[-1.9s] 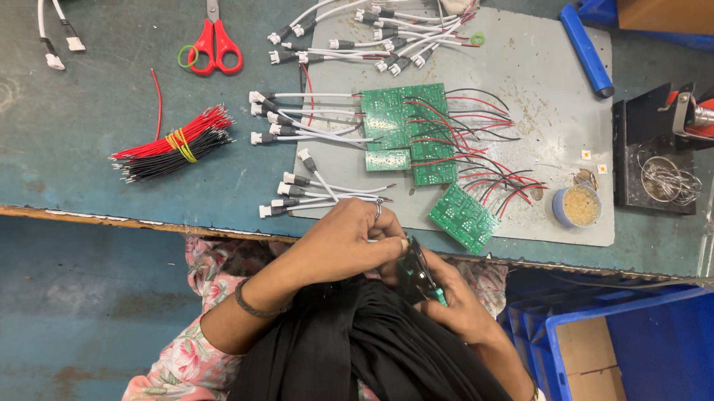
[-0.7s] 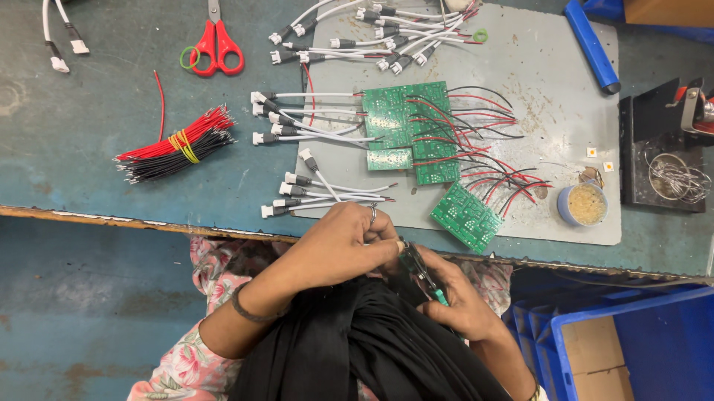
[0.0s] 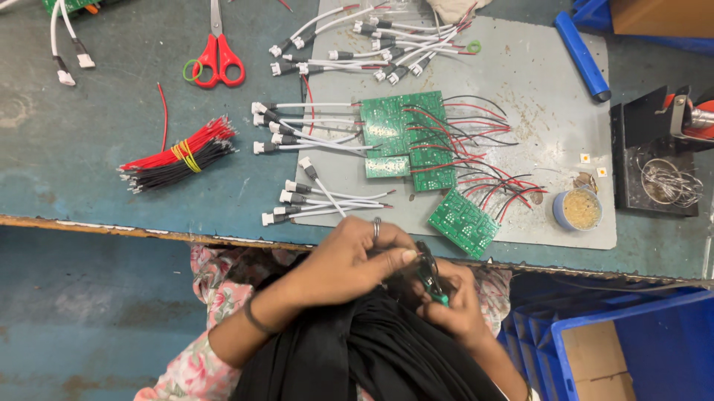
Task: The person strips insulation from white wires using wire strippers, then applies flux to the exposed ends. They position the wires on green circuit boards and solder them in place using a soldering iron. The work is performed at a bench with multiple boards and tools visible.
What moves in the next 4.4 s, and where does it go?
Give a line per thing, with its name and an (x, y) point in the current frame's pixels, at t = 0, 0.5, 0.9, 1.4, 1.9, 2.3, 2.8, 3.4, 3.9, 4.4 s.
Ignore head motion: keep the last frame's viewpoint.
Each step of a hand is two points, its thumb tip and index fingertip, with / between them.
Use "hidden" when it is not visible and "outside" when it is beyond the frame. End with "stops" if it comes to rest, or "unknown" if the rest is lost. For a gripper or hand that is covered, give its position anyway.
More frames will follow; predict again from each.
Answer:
green-handled wire strippers: (431, 278) (513, 263) (442, 267) (456, 270) (452, 269) (449, 285) (427, 300) (447, 277) (436, 277) (452, 279)
white connector cable: hidden (357, 250) (356, 252) (354, 256) (355, 256) (357, 258) (359, 259) (359, 255) (348, 254) (321, 239)
left hand: (410, 258)/(415, 259) (384, 248)/(383, 247) (382, 251)/(385, 249) (386, 257)/(384, 254) (389, 257)/(386, 253) (389, 259)/(386, 254) (387, 257)/(389, 256) (388, 257)/(389, 252) (380, 249)/(383, 250) (351, 239)/(350, 228)
right hand: (430, 310)/(420, 288) (494, 300)/(492, 225) (423, 284)/(424, 244) (423, 290)/(438, 258) (421, 291)/(431, 254) (422, 290)/(431, 258) (414, 288)/(414, 270) (417, 277)/(427, 252) (408, 282)/(418, 255) (420, 287)/(435, 256)

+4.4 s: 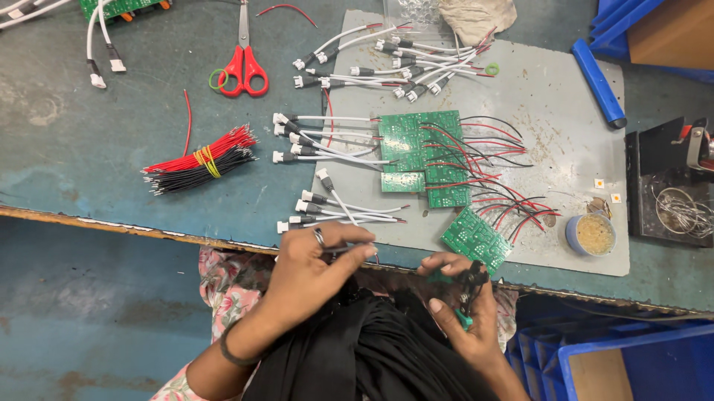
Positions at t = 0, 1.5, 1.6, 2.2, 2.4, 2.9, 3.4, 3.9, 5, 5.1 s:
green-handled wire strippers: (465, 295) (545, 117) stops
white connector cable: (337, 250) (393, 278) (393, 279) (388, 283) (387, 283) (357, 258) (388, 280) (390, 284) stops
left hand: (367, 251)/(365, 240) (413, 282)/(416, 279) (413, 285)/(416, 281) (408, 292)/(415, 283) (408, 292)/(414, 284) (391, 270)/(392, 264) (411, 288)/(417, 276) (413, 291)/(412, 282) stops
right hand: (431, 302)/(447, 271) (436, 275)/(442, 266) (434, 276)/(441, 268) (425, 292)/(437, 282) (425, 290)/(436, 280) (432, 299)/(431, 289) (438, 293)/(431, 292) (432, 290)/(427, 292) (438, 286)/(429, 290) (437, 285)/(428, 289)

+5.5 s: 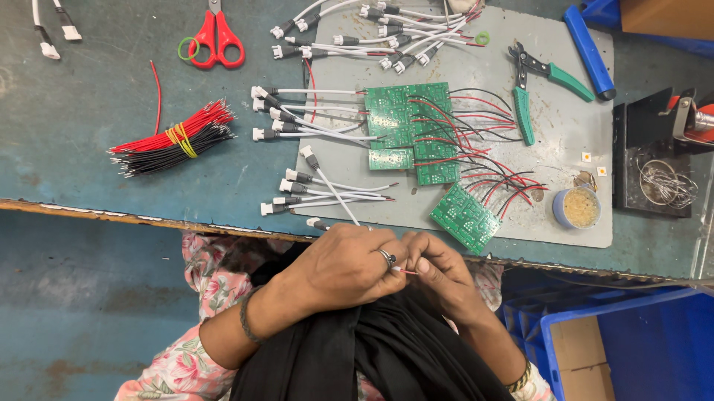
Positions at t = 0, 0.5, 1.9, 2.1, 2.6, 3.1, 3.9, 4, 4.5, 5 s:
white connector cable: (379, 262) (384, 262) (368, 236) (374, 242) (408, 248) (407, 241) (435, 248) (436, 249) (433, 249) (426, 251)
small blue flux tin: (577, 207) (577, 207) (577, 207) (577, 207) (577, 207) (577, 207) (526, 250) (509, 257) (500, 259) (491, 259)
left hand: (404, 272)/(391, 261) (402, 268)/(401, 249) (382, 251)/(397, 241) (396, 238)/(411, 238) (424, 247)/(430, 253) (421, 239)/(414, 248) (465, 271)/(463, 262) (468, 274)/(464, 265) (466, 289)/(464, 282) (456, 290)/(460, 279)
right hand: (420, 262)/(414, 266) (422, 265)/(415, 268) (462, 258)/(459, 274) (443, 254)/(447, 248) (433, 263)/(443, 235) (475, 245)/(502, 222) (490, 262)/(614, 259) (472, 272)/(594, 266) (464, 276)/(584, 268) (454, 278)/(581, 266)

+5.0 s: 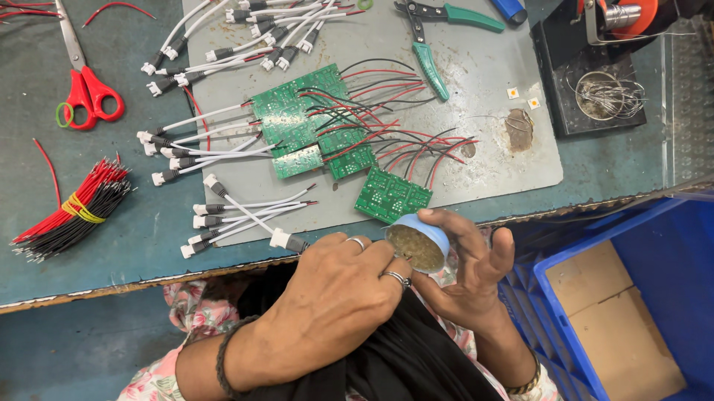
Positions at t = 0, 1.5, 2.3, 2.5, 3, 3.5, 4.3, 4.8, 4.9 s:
white connector cable: (346, 256) (335, 259) (332, 255) (333, 255) (330, 254) (327, 249) (329, 248) (296, 244) (282, 243)
small blue flux tin: (418, 245) (441, 241) (433, 250) (423, 250) (420, 242) (421, 244) (408, 242) (472, 185) (496, 166)
left hand: (386, 289)/(388, 277) (370, 272)/(364, 264) (358, 253)/(356, 250) (361, 257)/(359, 251) (359, 258)/(357, 250) (347, 248)/(344, 246) (359, 257)/(353, 249) (332, 251)/(327, 245) (316, 248)/(314, 243)
right hand: (405, 267)/(504, 231) (426, 266)/(533, 200) (426, 277)/(520, 197) (416, 278)/(503, 192) (414, 272)/(493, 181) (416, 271)/(495, 190) (402, 271)/(475, 178) (455, 214)/(548, 154) (474, 189)/(572, 143)

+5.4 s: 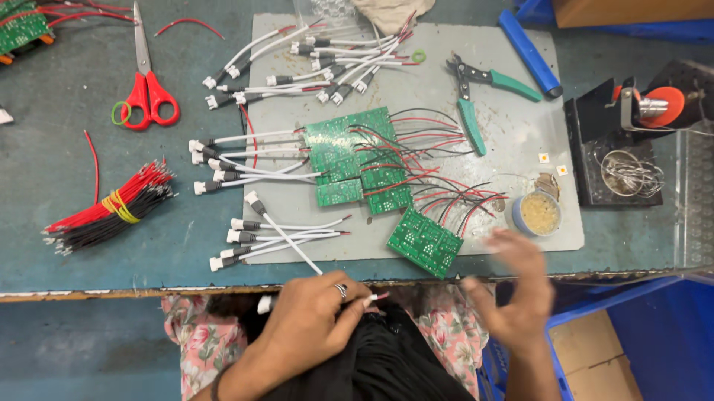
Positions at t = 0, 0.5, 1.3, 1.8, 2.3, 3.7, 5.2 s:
white connector cable: (329, 301) (296, 259) (230, 155) (117, 248) (237, 209) (270, 186) (256, 152)
green circuit board with red and black wires: (425, 243) (415, 249) (406, 232) (413, 239) stops
white connector cable: (257, 179) (257, 179) (257, 179) (260, 194) (122, 186) (168, 201) (168, 201)
left hand: (362, 300)/(361, 295) (322, 249)/(323, 244) (264, 152)/(258, 144) (170, 233)/(146, 234) (291, 204)/(289, 195) (321, 192)/(319, 180) (298, 162)/(298, 152)
right hand: (470, 269)/(507, 239) (415, 289)/(419, 266) (377, 231)/(372, 215) (282, 175)/(268, 162) (449, 216)/(452, 171) (363, 218)/(373, 190) outside

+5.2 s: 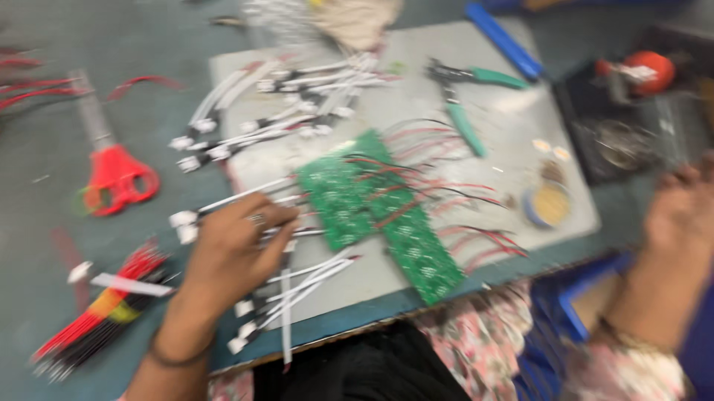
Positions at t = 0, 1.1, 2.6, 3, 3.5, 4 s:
white connector cable: (245, 228) (279, 240) (271, 248) stops
blue-handled soldering iron: hidden (689, 214) (582, 178) (592, 178) (604, 177) (614, 185)
left hand: (294, 228)/(292, 217) (306, 236)/(304, 229) (309, 247)/(309, 242) (312, 251)/(310, 245) stops
right hand: outside outside/(709, 223) (623, 164)/(614, 172) (634, 163)/(622, 168) (653, 171)/(638, 171) (665, 183)/(643, 184)

